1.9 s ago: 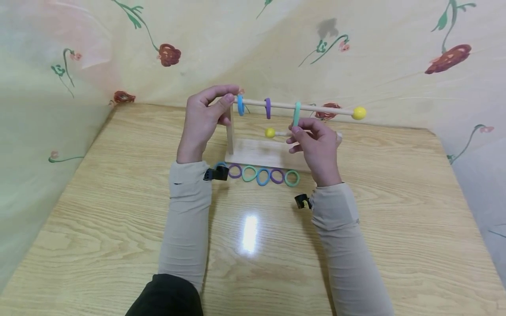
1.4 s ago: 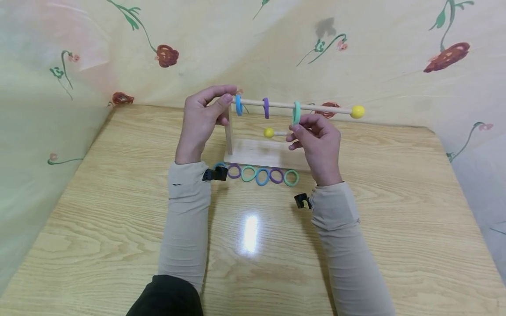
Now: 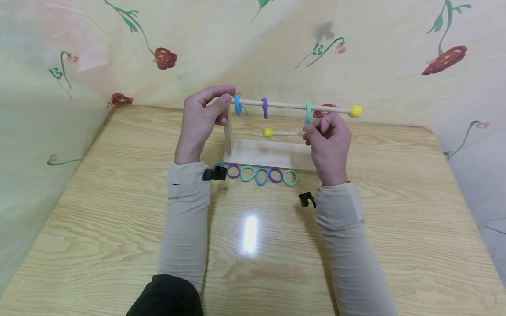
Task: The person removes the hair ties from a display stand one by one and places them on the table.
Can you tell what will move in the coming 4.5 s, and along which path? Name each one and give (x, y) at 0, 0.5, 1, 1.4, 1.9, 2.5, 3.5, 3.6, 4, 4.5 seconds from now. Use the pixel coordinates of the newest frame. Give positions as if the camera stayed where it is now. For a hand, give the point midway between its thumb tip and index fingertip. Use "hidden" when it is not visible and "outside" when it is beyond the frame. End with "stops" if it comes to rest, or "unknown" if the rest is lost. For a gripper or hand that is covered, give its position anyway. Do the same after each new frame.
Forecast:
mint green hair tie: (308, 113) (322, 110) (337, 112) (350, 113) (365, 114) (341, 142) (304, 179) stops
right hand: (323, 129) (338, 129) (352, 131) (367, 132) (379, 130) (359, 156) (318, 186) (317, 187) (326, 189) (337, 175)

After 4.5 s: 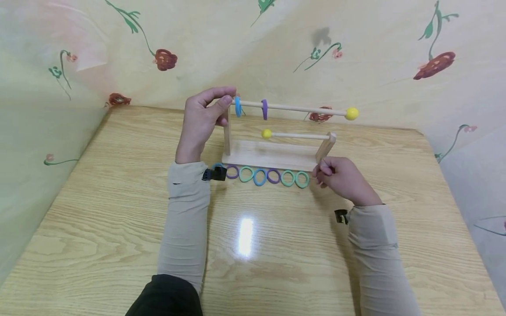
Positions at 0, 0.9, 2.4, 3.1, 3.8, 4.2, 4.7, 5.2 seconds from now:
purple hair tie: (265, 109) (265, 109) (274, 110) (284, 107) (288, 108) (299, 110) (336, 116) (352, 116)
right hand: (334, 175) (287, 124) (278, 120) (291, 115) (299, 117) (312, 123) (348, 132) (370, 130)

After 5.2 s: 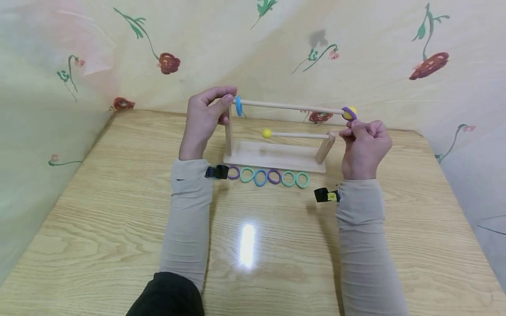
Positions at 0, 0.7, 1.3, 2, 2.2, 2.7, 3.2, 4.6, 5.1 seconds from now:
purple hair tie: (349, 114) (363, 117) (323, 176) (315, 180) (315, 180) (316, 182) (313, 183) (312, 182) hidden
right hand: (367, 127) (378, 131) (344, 182) (329, 187) (328, 186) (334, 186) (330, 190) (322, 190) (314, 180)

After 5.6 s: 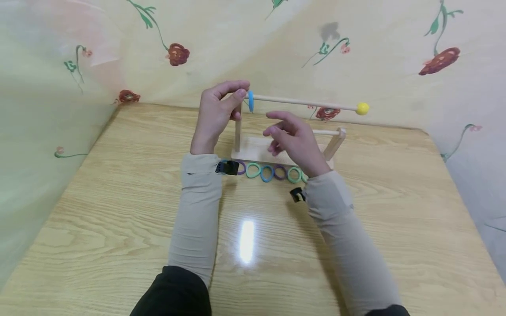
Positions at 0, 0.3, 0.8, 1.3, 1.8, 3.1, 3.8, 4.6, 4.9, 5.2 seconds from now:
blue hair tie: (251, 101) (251, 101) (250, 102) (251, 103) (250, 114) (255, 106) (253, 102) (252, 107) (253, 106) (258, 104)
right hand: (276, 122) (261, 108) (255, 111) (255, 115) (252, 137) (260, 121) (255, 112) (257, 122) (259, 124) (266, 117)

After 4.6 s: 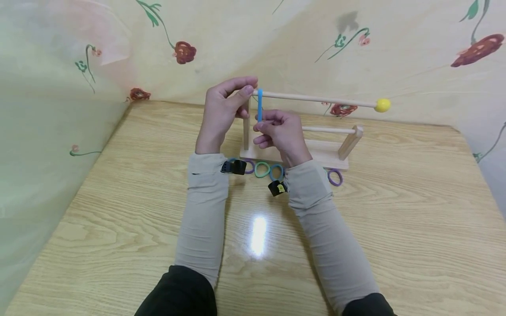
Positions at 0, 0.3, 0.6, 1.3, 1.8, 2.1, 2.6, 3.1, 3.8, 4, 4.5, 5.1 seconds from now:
blue hair tie: (260, 105) (261, 105) (265, 103) (315, 105) (368, 105) (380, 105) (416, 103) (401, 121) (354, 181) stops
right hand: (265, 121) (267, 124) (275, 117) (321, 117) (368, 117) (382, 116) (407, 111) (401, 131) (369, 194) (367, 195) (365, 196) (371, 191)

